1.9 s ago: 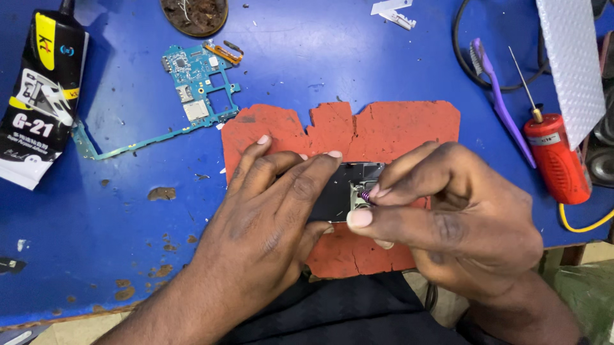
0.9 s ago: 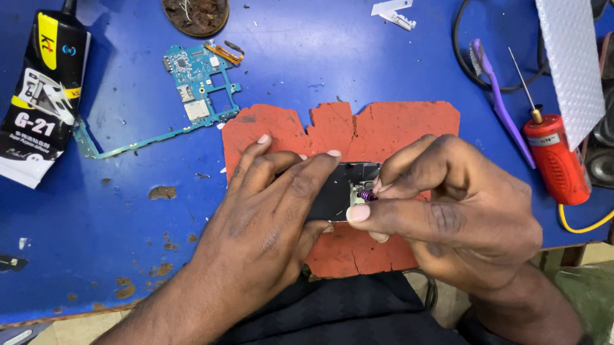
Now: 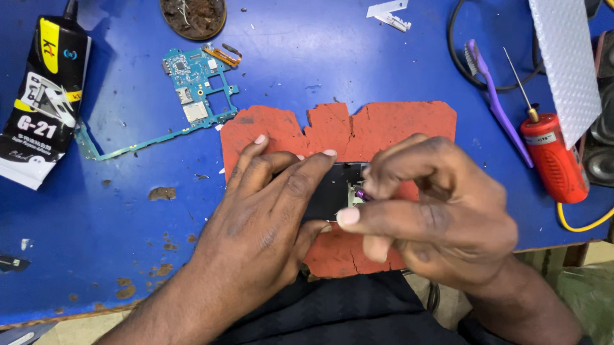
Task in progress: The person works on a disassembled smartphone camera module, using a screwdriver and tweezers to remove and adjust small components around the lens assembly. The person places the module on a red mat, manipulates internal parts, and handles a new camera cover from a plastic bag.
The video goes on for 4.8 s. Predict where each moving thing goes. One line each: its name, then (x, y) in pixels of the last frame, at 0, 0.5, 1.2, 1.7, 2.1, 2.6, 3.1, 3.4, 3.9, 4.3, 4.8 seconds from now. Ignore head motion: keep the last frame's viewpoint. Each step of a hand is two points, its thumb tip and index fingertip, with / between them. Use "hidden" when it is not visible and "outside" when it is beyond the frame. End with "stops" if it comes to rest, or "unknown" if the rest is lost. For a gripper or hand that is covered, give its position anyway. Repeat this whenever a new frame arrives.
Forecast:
phone back panel with camera lens rings: (321, 193) (319, 192) (320, 192) (328, 191) (333, 189) (359, 187) (336, 187) (339, 189) (353, 190) (325, 193) (325, 193)
purple precision screwdriver: (364, 195) (362, 191) (370, 193) (376, 195) (396, 201) (468, 196) (489, 161) (498, 147) stops
metal tweezers: hidden hidden hidden hidden hidden (440, 169) (440, 169) (473, 188) (485, 191) (530, 200) (465, 206)
left hand: (321, 229)/(328, 152) (322, 229)/(326, 151) (323, 230)/(328, 151) (317, 211)/(325, 183) (322, 205)/(330, 183) (341, 195)/(345, 184) (318, 204)/(327, 188) (324, 194)/(331, 176) (330, 186)/(323, 171) (245, 167)/(238, 167) (191, 159)/(180, 148)
right hand: (356, 218)/(351, 213) (381, 195)/(360, 206) (380, 193)/(371, 193) (383, 207)/(389, 203) (408, 202)/(424, 191) (468, 190)/(514, 185) (494, 174)/(511, 180) (464, 204)/(485, 185) (482, 196)/(494, 197) (461, 209)/(490, 196) (393, 204)/(409, 196)

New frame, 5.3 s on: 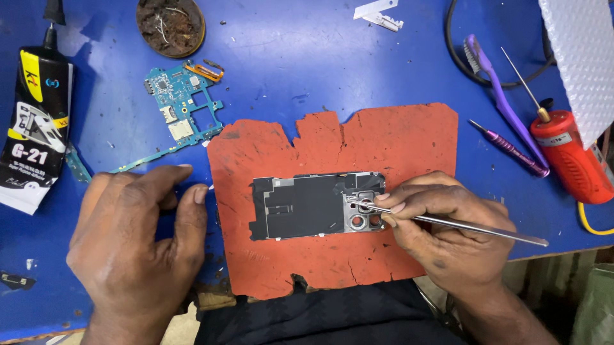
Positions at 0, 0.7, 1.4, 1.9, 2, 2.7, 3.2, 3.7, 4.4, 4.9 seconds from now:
phone back panel with camera lens rings: (318, 206) (318, 206) (318, 206) (318, 206) (318, 206) (332, 210) stops
metal tweezers: (451, 222) (466, 218) hidden hidden hidden (414, 299) (405, 286) (393, 282) stops
left hand: (201, 183)/(182, 171) (200, 187)/(187, 177) (188, 188)/(184, 171) (174, 191)/(181, 170) (174, 196)/(180, 174) (335, 247)/(332, 180) (335, 246)/(330, 180) stops
right hand: (389, 214)/(402, 206) (407, 207)/(425, 201) (469, 17)/outside (482, 93)/(502, 82) (488, 118)/(509, 110) (367, 253)/(375, 247) (369, 255)/(367, 245) (364, 260)/(361, 251) stops

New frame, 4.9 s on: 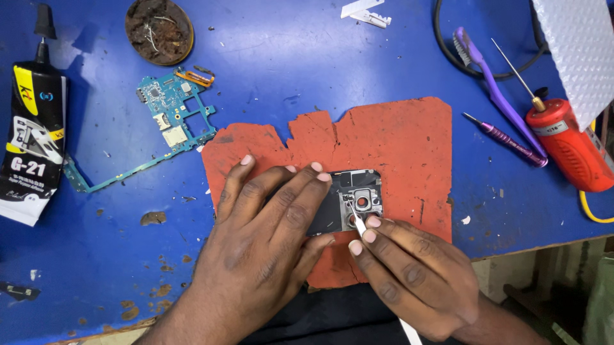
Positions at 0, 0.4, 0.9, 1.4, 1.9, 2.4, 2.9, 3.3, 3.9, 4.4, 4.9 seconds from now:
phone back panel with camera lens rings: (326, 204) (326, 204) (325, 204) (324, 204) (327, 205) (326, 205) (320, 202) (360, 243) (360, 244) (345, 266) (329, 264)
metal tweezers: (384, 273) (385, 275) (392, 276) (491, 246) (529, 210) (572, 167) outside (499, 207) (469, 205) (452, 214) (436, 236)
right hand: (359, 248)/(354, 243) (359, 248)/(354, 243) (369, 253)/(362, 241) (441, 214)/(452, 222) outside outside outside (448, 221)/(434, 178) (408, 229)/(404, 182) (393, 242)/(383, 199) (373, 264)/(366, 216)

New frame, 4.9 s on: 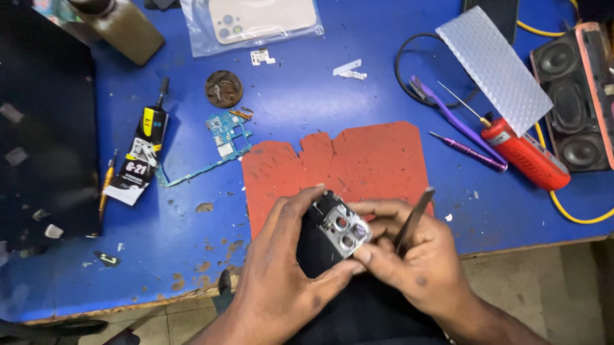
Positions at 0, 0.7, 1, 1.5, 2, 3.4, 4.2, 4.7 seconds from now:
phone back panel with camera lens rings: (326, 240) (311, 274) (318, 276) (322, 275) (318, 261) (323, 243) (324, 244) (327, 240)
metal tweezers: (412, 223) (388, 225) (388, 220) (386, 208) (439, 185) (413, 254) (407, 256) (447, 245)
left hand: (354, 271)/(318, 189) (289, 261)/(324, 205) (305, 261)/(328, 216) (318, 268)/(338, 228) (303, 248)/(332, 205) (301, 204)/(336, 195) (304, 206)/(335, 198) (321, 218)/(342, 188)
right hand: (364, 248)/(357, 211) (353, 227)/(335, 207) (354, 228)/(342, 213) (360, 232)/(355, 222) (391, 207)/(375, 204) (354, 222)/(367, 215) (352, 224)/(362, 213) (390, 220)/(405, 218)

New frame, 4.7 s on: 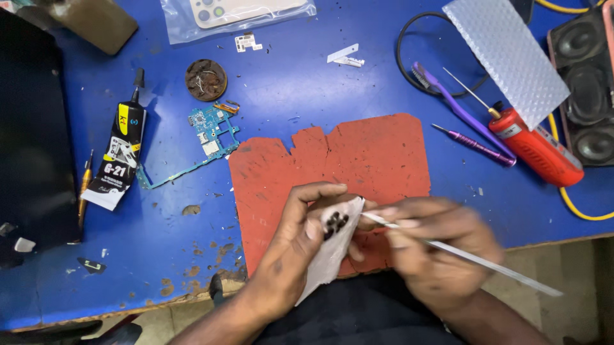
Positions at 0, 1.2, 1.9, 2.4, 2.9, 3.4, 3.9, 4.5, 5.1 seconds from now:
phone back panel with camera lens rings: (328, 249) (338, 227) (342, 232) (342, 232) (341, 231) (342, 231) (341, 231) (344, 229) (307, 220)
metal tweezers: (460, 253) (420, 276) (414, 276) (413, 273) (402, 281) (405, 281) (406, 280) (497, 241) (457, 173)
left hand: (321, 227)/(343, 188) (341, 237)/(341, 180) (343, 240)/(340, 185) (342, 238)/(339, 183) (341, 237)/(337, 179) (341, 239)/(337, 180) (341, 237)/(336, 178) (332, 259)/(335, 198) (186, 279)/(191, 264)
right hand: (396, 223)/(414, 221) (374, 244)/(383, 230) (371, 245)/(378, 232) (372, 245)/(378, 231) (375, 253)/(371, 241) (373, 252)/(372, 243) (371, 247)/(372, 239) (449, 226)/(457, 227) (458, 199)/(470, 181)

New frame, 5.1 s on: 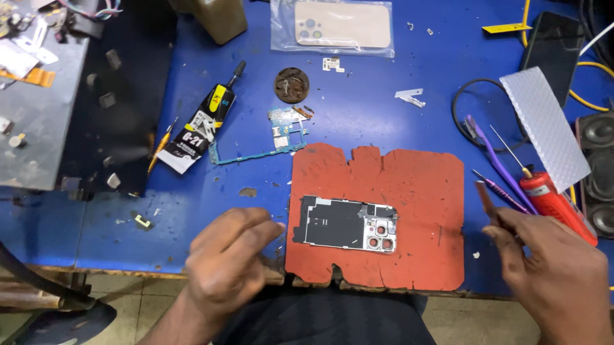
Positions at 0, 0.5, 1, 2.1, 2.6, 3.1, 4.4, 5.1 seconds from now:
metal tweezers: (489, 206) (457, 207) (456, 208) (456, 208) (456, 208) hidden outside (453, 220)
left hand: (253, 237)/(271, 221) (232, 224)/(228, 218) (251, 202)/(255, 192) (244, 222)/(258, 205) (236, 206)/(241, 195) (254, 211)/(262, 194) (249, 224)/(253, 198) (283, 222)/(295, 200)
right hand: (490, 226)/(504, 212) (478, 229)/(483, 210) (540, 181)/(548, 171) (583, 169)/(588, 162) (486, 220)/(493, 203) (454, 109)/(447, 92) outside (466, 223)/(462, 205)

